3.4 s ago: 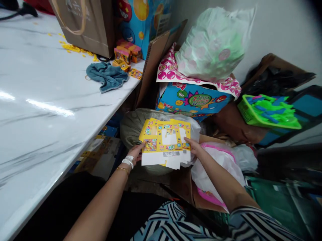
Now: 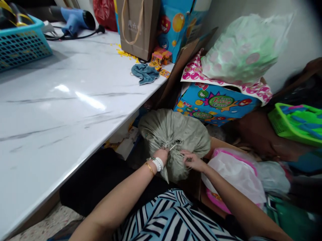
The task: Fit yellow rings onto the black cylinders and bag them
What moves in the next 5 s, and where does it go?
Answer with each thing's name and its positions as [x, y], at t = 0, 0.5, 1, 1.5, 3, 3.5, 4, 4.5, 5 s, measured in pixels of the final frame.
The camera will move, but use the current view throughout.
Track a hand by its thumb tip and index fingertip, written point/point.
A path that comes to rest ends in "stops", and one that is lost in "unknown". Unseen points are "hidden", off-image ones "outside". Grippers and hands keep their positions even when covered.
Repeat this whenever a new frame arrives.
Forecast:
grey-green woven sack: [174, 139] [176, 137] [174, 137] [167, 142] [169, 140] [171, 133] [169, 140] [171, 138] [171, 135]
white tie string: [173, 147] [165, 152] [160, 142] [156, 175] [152, 142] [152, 142] [152, 142] [153, 138] [148, 143]
left hand: [174, 156]/[173, 153] [166, 158]/[165, 158] [153, 136]/[156, 131] [149, 187]/[158, 187] [154, 140]/[156, 147] [171, 151]/[164, 135] [146, 121]/[156, 125] [146, 117]/[154, 118] [142, 121]/[150, 124]
right hand: [184, 163]/[185, 163] [165, 153]/[166, 151] [180, 151]/[172, 151] [175, 147]/[173, 144] [167, 154]/[159, 149] unknown

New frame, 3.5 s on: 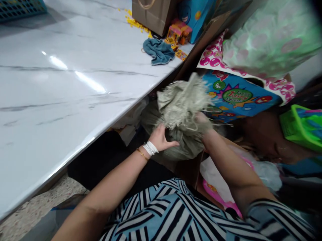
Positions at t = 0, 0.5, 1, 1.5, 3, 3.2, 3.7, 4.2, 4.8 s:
grey-green woven sack: [180, 124] [174, 132] [176, 129] [176, 127] [172, 130] [171, 129] [174, 128] stops
white tie string: [165, 131] [165, 131] [165, 127] [160, 132] [153, 120] [154, 122] [165, 120] stops
left hand: [177, 143]/[171, 126] [151, 109]/[162, 114] [152, 105]/[160, 107] [147, 109]/[155, 112] [163, 114]/[160, 118] [163, 114]/[159, 116] [167, 126]/[169, 128] [166, 124]/[167, 125] [168, 126]/[167, 127]

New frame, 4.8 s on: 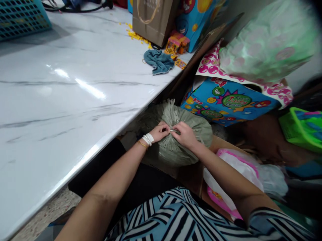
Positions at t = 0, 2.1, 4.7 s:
grey-green woven sack: [177, 135] [180, 132] [182, 144]
white tie string: [172, 131] [162, 131] [153, 140]
left hand: [170, 133]/[170, 134] [184, 123]/[184, 124] [166, 155]/[167, 152]
right hand: [174, 132]/[174, 131] [193, 111]/[187, 110] [163, 147]/[162, 145]

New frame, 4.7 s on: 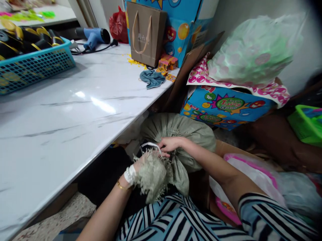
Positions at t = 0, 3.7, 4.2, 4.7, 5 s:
white tie string: [152, 145] hidden [218, 133] [215, 153] [215, 153]
left hand: [161, 157]/[163, 155] [166, 138]/[167, 138] [159, 145]/[157, 146] [176, 142]/[178, 140] [157, 128]/[158, 131]

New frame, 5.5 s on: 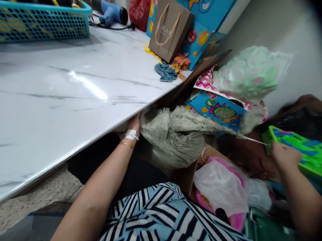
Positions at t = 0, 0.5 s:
left hand: [140, 111]/[141, 111] [163, 149]/[157, 146]

